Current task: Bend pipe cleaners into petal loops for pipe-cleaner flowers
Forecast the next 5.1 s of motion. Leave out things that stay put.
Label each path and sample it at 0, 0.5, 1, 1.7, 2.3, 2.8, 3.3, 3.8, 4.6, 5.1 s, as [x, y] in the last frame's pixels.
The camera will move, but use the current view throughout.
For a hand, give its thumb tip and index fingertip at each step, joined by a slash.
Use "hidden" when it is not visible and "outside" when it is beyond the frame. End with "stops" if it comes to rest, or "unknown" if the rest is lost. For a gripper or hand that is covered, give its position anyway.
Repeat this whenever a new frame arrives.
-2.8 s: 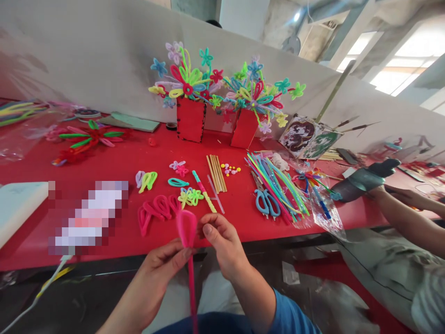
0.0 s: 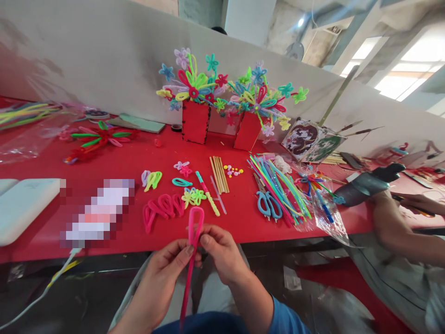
pink pipe cleaner: [194, 241] [192, 246] [198, 250] [184, 243] [188, 242] [191, 245] [180, 235] [188, 251] [196, 251] [197, 239]
left hand: [196, 246]/[198, 251] [200, 259]/[202, 251] [202, 256]/[203, 266] [192, 251]/[195, 249] [197, 254]/[197, 250] [196, 261]/[196, 262] [183, 248]/[182, 251] [192, 273]/[187, 287] [197, 269]/[197, 283] [191, 258]/[190, 266]
right hand: [205, 234]/[195, 234] [194, 248]/[194, 249] [203, 244]/[201, 245] [196, 245]/[191, 241] [191, 247]/[192, 247] [188, 253]/[192, 256] [184, 263]/[185, 269] [201, 244]/[193, 240] [203, 242]/[201, 239] [195, 245]/[193, 239]

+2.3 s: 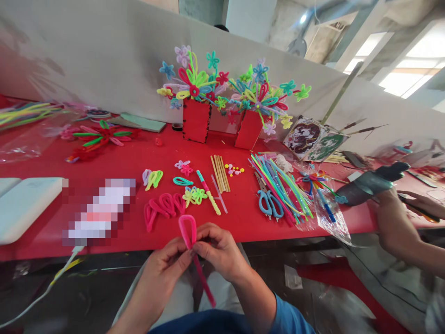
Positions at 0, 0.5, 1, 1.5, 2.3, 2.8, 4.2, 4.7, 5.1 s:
pink pipe cleaner: [190, 241] [192, 245] [182, 234] [189, 251] [197, 251] [198, 239] [198, 238] [192, 231] [188, 239]
left hand: [199, 253]/[199, 249] [197, 260]/[197, 261] [184, 248]/[183, 250] [193, 273]/[189, 286] [198, 268]/[198, 282] [192, 257]/[192, 266] [196, 253]/[195, 261] [195, 249]/[192, 253] [195, 254]/[201, 256]
right hand: [192, 246]/[194, 247] [190, 252]/[193, 255] [186, 262]/[186, 268] [203, 243]/[195, 240] [205, 241]/[202, 239] [196, 245]/[195, 238] [199, 230]/[198, 234] [191, 234]/[190, 232] [186, 242]/[186, 244]

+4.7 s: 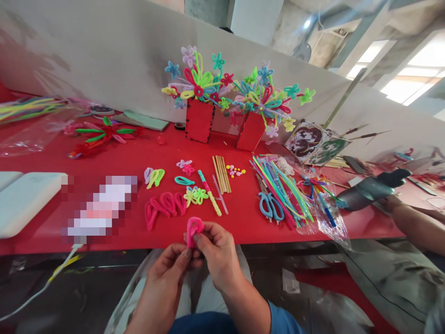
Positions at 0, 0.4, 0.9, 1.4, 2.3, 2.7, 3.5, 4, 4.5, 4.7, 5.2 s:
pink pipe cleaner: [193, 231] [189, 238] [184, 239] [184, 236] [165, 232] [176, 240] [181, 249] [183, 269] [179, 249] [179, 252] [178, 245]
left hand: [195, 249]/[192, 253] [195, 253]/[202, 256] [195, 257]/[200, 255] [198, 252]/[199, 250] [184, 238]/[187, 231] [191, 251]/[194, 249] [173, 251]/[173, 238] [176, 268]/[176, 270] [195, 255]/[196, 248] [200, 259]/[196, 261] [198, 246]/[195, 251]
right hand: [192, 234]/[191, 231] [188, 242]/[186, 244] [182, 244]/[179, 244] [190, 239]/[189, 241] [188, 241]/[189, 242] [193, 247]/[196, 256] [192, 261]/[197, 269] [203, 265]/[203, 269] [198, 252]/[201, 261] [199, 256]/[201, 265] [202, 253]/[197, 253]

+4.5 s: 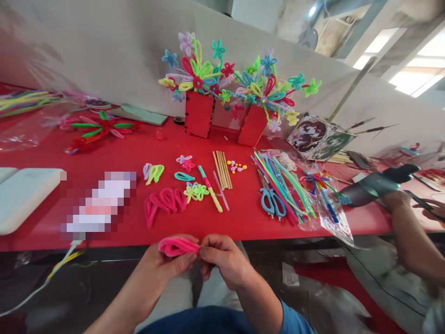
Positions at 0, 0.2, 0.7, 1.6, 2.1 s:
pink pipe cleaner: [178, 247] [179, 249] [177, 243] [176, 240] [175, 238]
left hand: [195, 253]/[196, 246] [200, 257]/[196, 259] [198, 244]/[195, 248] [197, 243]/[194, 245] unknown
right hand: [198, 250]/[202, 259] [199, 254]/[202, 263] [203, 250]/[197, 251] [204, 246]/[195, 253] [203, 245]/[200, 252]

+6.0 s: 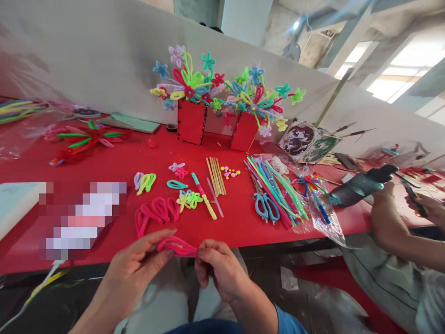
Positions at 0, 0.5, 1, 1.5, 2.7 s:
pink pipe cleaner: [178, 247] [181, 238] [179, 243] [180, 244] [171, 244]
left hand: [178, 251]/[174, 234] [171, 237]/[176, 226] [169, 241]/[171, 247] [169, 246]/[168, 252] [165, 238]/[164, 237]
right hand: [200, 253]/[201, 262] [199, 246]/[199, 259] [196, 247]/[198, 259] [200, 241]/[198, 253] [183, 257]/[184, 270]

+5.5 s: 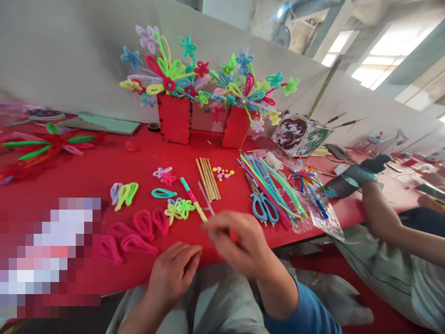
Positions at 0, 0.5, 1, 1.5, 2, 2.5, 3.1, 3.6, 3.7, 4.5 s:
yellow and teal craft knife: [193, 199] [193, 199] [194, 196] [228, 191] [227, 197] [227, 197] [219, 186] [213, 199] [216, 203] [216, 203]
translucent glue stick: [207, 199] [214, 199] [218, 201] [218, 201] [218, 201] [218, 201] [218, 201] [221, 195] [224, 202] [224, 202]
bunch of lime pipe-cleaner flowers: [179, 210] [179, 210] [179, 210] [179, 210] [169, 215] [183, 202] [187, 201] stops
right hand: [218, 224]/[212, 226] [225, 211]/[222, 207] [208, 216]/[203, 208] [239, 209]/[235, 201] [173, 219]/[162, 209] [188, 212]/[183, 200] [231, 211]/[225, 200] [227, 214]/[223, 204] [243, 209]/[238, 200] [279, 204]/[275, 199]

